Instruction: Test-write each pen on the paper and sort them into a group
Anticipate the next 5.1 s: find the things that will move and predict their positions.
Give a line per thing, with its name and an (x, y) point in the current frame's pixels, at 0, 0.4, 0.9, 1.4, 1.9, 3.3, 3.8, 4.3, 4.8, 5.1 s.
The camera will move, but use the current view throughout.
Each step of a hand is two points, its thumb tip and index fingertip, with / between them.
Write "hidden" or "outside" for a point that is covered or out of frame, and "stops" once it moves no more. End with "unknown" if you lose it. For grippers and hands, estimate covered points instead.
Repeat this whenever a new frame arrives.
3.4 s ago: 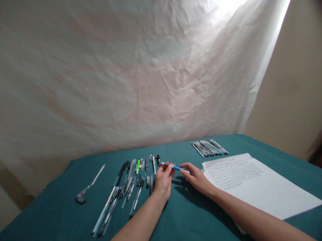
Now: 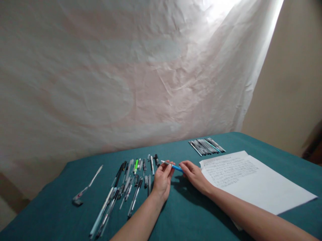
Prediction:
blue pen: (176, 167) (175, 167) (171, 168) (172, 169) (185, 173) (259, 168) stops
left hand: (171, 166)/(168, 162) (169, 165)/(167, 163) (167, 165)/(167, 161) (168, 166)/(169, 161) (177, 167)/(176, 162) (222, 218)/(223, 197) unknown
right hand: (183, 165)/(181, 172) (180, 171)/(179, 170) (183, 174)/(173, 168) (180, 181)/(172, 171) (181, 175)/(175, 164) (246, 171)/(249, 175) stops

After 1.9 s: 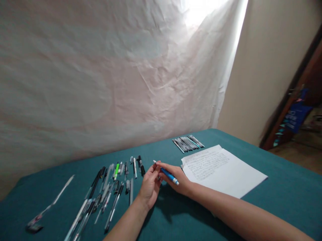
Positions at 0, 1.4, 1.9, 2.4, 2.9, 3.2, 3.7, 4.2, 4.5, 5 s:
blue pen: (167, 173) (230, 160) (230, 161) (229, 161) (229, 161) (231, 160) (230, 161) (183, 182) (170, 180) (161, 170)
left hand: (159, 168)/(158, 163) (200, 212)/(201, 192) unknown
right hand: (162, 176)/(156, 166) (220, 164)/(222, 167) (220, 165)/(222, 168) (219, 165)/(222, 168) (220, 165)/(222, 168) (220, 166)/(222, 168) (219, 163)/(219, 165) (178, 173)/(177, 172) (170, 170)/(169, 169) (170, 162)/(167, 158)

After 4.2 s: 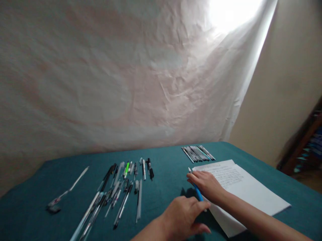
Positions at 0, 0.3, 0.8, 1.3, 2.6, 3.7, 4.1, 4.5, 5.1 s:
blue pen: (197, 189) (187, 185) (179, 173) (185, 155) hidden (209, 153) stops
black pen: (150, 168) (150, 168) (150, 168) (150, 168) (150, 168) (158, 167) (164, 170) (168, 171) (173, 167)
thin black ink refill: hidden hidden hidden hidden hidden hidden (161, 170) (163, 170) (169, 165)
left hand: (211, 235)/(210, 207) (194, 204)/(197, 202) (187, 194)/(191, 190) (188, 197)/(188, 182) (190, 199)/(191, 192) (170, 181)/(173, 178) (168, 178)/(169, 177) (162, 175)/(160, 172) (173, 178)/(168, 169)
right hand: (189, 181)/(188, 180) (181, 176)/(180, 175) (182, 168)/(179, 163) (184, 154)/(184, 152) (193, 146)/(193, 145) (160, 172)/(157, 172) (168, 177)/(166, 171) (171, 178)/(169, 174) (168, 173)/(168, 173)

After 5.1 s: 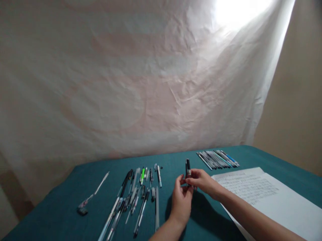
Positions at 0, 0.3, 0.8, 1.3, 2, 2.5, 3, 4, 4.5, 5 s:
black pen: (190, 174) (198, 180) (198, 179) (192, 177) (180, 175) (179, 174) (179, 174) (182, 175) (186, 174) (195, 178)
thin black ink refill: (186, 172) (198, 156) (205, 150) hidden hidden hidden hidden hidden hidden hidden
small pen tip cone: (162, 167) (162, 167) (162, 167) (162, 167) (162, 167) hidden hidden hidden hidden (196, 193)
left hand: (192, 186)/(185, 176) (196, 192)/(198, 185) (197, 192)/(199, 185) (193, 190)/(194, 183) (186, 186)/(185, 181) (185, 186)/(185, 180) (186, 185)/(185, 179) (188, 186)/(187, 181) (189, 186)/(188, 180) (193, 187)/(194, 183)
right hand: (185, 181)/(186, 180) (197, 162)/(197, 162) (202, 158)/(202, 159) (199, 159)/(197, 164) (161, 168)/(159, 167) (161, 170)/(158, 169) (161, 171)/(159, 170) (193, 195)/(189, 195) (195, 194)/(193, 194) (209, 161)/(207, 161)

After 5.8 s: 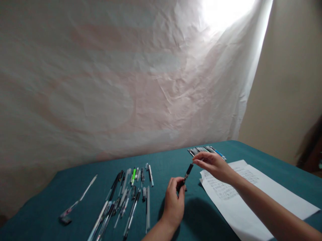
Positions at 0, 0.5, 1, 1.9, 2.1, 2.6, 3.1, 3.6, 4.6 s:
black pen: (186, 177) (179, 172) (181, 173) (186, 176) stops
small pen tip cone: (186, 189) (186, 189) (185, 173) (192, 161) (192, 162) (193, 162) hidden hidden hidden
left hand: (183, 187)/(186, 182) (180, 183)/(180, 177) (181, 184)/(180, 178) (184, 186)/(185, 181) stops
right hand: (195, 162)/(194, 163) (188, 181)/(186, 183) (188, 175)/(184, 177) (194, 161)/(191, 159) (194, 162)/(190, 161) (194, 164)/(191, 163) (196, 167)/(197, 168) (196, 162)/(198, 172) (197, 167)/(194, 166)

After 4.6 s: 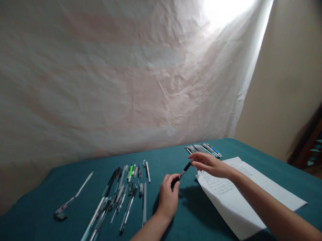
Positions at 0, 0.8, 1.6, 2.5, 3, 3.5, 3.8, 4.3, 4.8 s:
black pen: (183, 173) (186, 175) (188, 177) (185, 172) (189, 170) (188, 170) (188, 170) (202, 167) (194, 161)
left hand: (179, 182)/(182, 176) (182, 183)/(185, 177) (182, 184)/(186, 178) (187, 188)/(184, 174) (195, 200)/(198, 188) (194, 199)/(198, 191) (191, 195)/(197, 187) (192, 197)/(197, 186) (197, 203)/(201, 191)
right hand: (194, 163)/(191, 163) (194, 161)/(203, 171) (199, 169)/(201, 171) (187, 165)/(185, 169) (190, 163)/(186, 167) (188, 166)/(184, 171) (188, 165)/(185, 170) (197, 159)/(198, 164) (191, 153)/(192, 158)

